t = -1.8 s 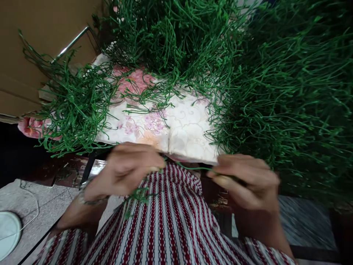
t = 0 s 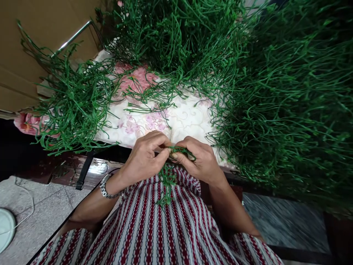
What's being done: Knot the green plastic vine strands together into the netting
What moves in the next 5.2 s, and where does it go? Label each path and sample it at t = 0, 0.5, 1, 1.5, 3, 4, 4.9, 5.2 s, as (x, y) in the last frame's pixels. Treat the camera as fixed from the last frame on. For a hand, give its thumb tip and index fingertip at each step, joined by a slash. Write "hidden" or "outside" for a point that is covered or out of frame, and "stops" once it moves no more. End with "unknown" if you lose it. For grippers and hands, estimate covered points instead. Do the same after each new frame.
bunch of green plastic vine strands: (170, 168) (166, 174) (147, 225) (115, 215) (156, 165) (155, 155) (165, 147) (165, 147)
left hand: (166, 148)/(169, 151) (170, 153)/(168, 159) (156, 194)/(152, 205) (145, 187)/(137, 203) (159, 139)/(156, 141) (161, 132)/(165, 132) (161, 139)/(158, 142) (164, 141)/(162, 143)
right hand: (174, 154)/(175, 151) (175, 155)/(176, 155) (183, 197)/(188, 206) (200, 192)/(198, 199) (158, 150)/(160, 153) (165, 142)/(165, 143) (170, 140)/(169, 142) (169, 139)/(168, 142)

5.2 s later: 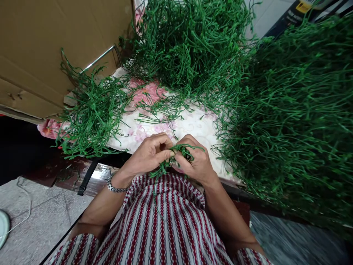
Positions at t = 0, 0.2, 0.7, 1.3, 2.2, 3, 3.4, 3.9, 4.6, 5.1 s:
bunch of green plastic vine strands: (172, 158) (173, 160) (173, 166) (174, 182) (147, 177) (174, 165) (171, 173) (175, 171) (168, 192) (170, 182)
left hand: (172, 152)/(170, 154) (176, 153)/(174, 155) (175, 158)/(165, 163) (176, 176)/(165, 181) (155, 171)/(143, 178) (173, 157)/(172, 161) (172, 158)/(166, 166) (177, 174)/(168, 174) (168, 193)/(154, 193) (167, 188)/(154, 189)
right hand: (176, 151)/(175, 153) (176, 152)/(173, 149) (180, 158)/(180, 164) (187, 177)/(184, 182) unknown

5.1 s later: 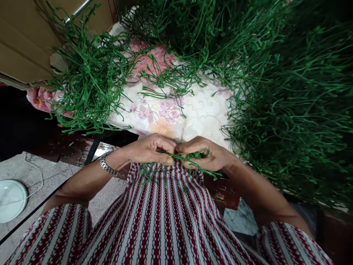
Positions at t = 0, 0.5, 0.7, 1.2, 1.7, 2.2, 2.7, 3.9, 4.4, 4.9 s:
bunch of green plastic vine strands: (179, 160) (178, 151) (181, 149) (184, 160) (179, 164) (185, 143) (186, 147) hidden hidden hidden
thick green plastic stem: hidden hidden hidden hidden hidden hidden hidden (209, 106) (210, 117) (48, 43)
left hand: (176, 165)/(163, 166) (175, 149)/(174, 151) (174, 147)/(174, 152) (178, 158)/(174, 166) (170, 156)/(160, 160) (178, 138)/(176, 143) (183, 134)/(182, 139) (215, 116)/(209, 118) (211, 122)/(214, 120) (68, 82)/(61, 79)
right hand: (183, 167)/(196, 167) (179, 153)/(184, 156) (175, 148)/(180, 151) (181, 160)/(194, 161) (190, 171)/(203, 174) (181, 139)/(179, 139) (178, 146)/(182, 150) unknown

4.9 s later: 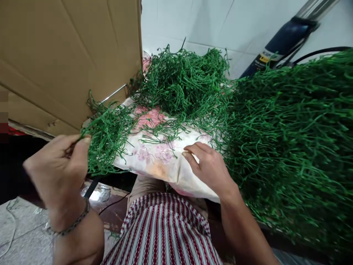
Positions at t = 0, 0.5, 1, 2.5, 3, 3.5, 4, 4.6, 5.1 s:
loose cluster of thin green plastic vine strands: (163, 132) (163, 132) (183, 145) (183, 163) (187, 173) (187, 173) (190, 174) (191, 175) (190, 179)
left hand: (95, 144)/(92, 143) (109, 148)/(105, 134) (167, 150)/(170, 142) (185, 164)/(180, 162) (195, 182)/(189, 176) (188, 183)/(187, 186) (191, 187)/(190, 189) (200, 189)/(202, 190) (195, 200)/(181, 204)
right hand: (186, 152)/(185, 153) (183, 137)/(181, 140) (214, 156)/(208, 153) (183, 175)/(182, 171) (193, 183)/(189, 174) (190, 185)/(191, 182) (197, 184)/(196, 184) (197, 190)/(195, 182) (194, 207)/(196, 209)

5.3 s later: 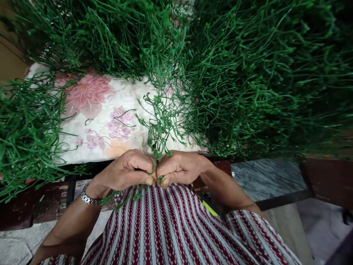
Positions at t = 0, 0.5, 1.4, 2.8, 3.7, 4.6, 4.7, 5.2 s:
loose cluster of thin green plastic vine strands: (158, 147) (155, 149) (148, 145) (151, 154) (148, 159) (151, 151) (150, 152) (148, 155)
left hand: (156, 180)/(141, 188) (148, 177)/(137, 186) (146, 151)/(147, 154) (151, 158)/(146, 156) (149, 167)/(140, 175) (154, 148)/(147, 155) (151, 146)/(146, 153) (141, 139)/(137, 151)
right hand: (162, 187)/(169, 189) (161, 179)/(168, 182) (149, 156)/(156, 160) (152, 161)/(158, 166) (153, 172)/(165, 174) (145, 161)/(156, 160) (146, 159)/(151, 161) (148, 163)/(146, 165)

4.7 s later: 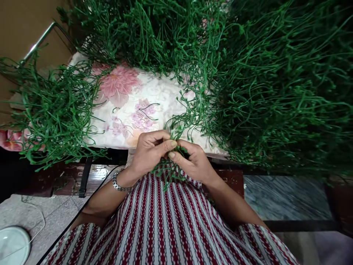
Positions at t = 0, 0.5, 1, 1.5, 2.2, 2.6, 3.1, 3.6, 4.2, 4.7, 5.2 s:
loose cluster of thin green plastic vine strands: (174, 147) (174, 149) (172, 149) (173, 148) (172, 146) (174, 148) (175, 142) (174, 137) (176, 134) (143, 94) (143, 104)
left hand: (179, 141)/(171, 147) (171, 133)/(164, 144) (168, 135)/(159, 146) (165, 132)/(157, 146) (163, 136)/(156, 147) (165, 141)/(156, 149) (158, 127)/(148, 140) (156, 126)/(147, 140) (160, 124)/(154, 139) (128, 102)/(125, 119) (143, 133)/(136, 146)
right hand: (170, 153)/(173, 156) (173, 158)/(169, 159) (173, 160)/(169, 162) (171, 158)/(173, 164) (168, 158)/(174, 166) (171, 164)/(167, 168) (182, 165)/(182, 171) (173, 151)/(170, 140) (160, 161)/(167, 157) (174, 173)/(175, 181) unknown

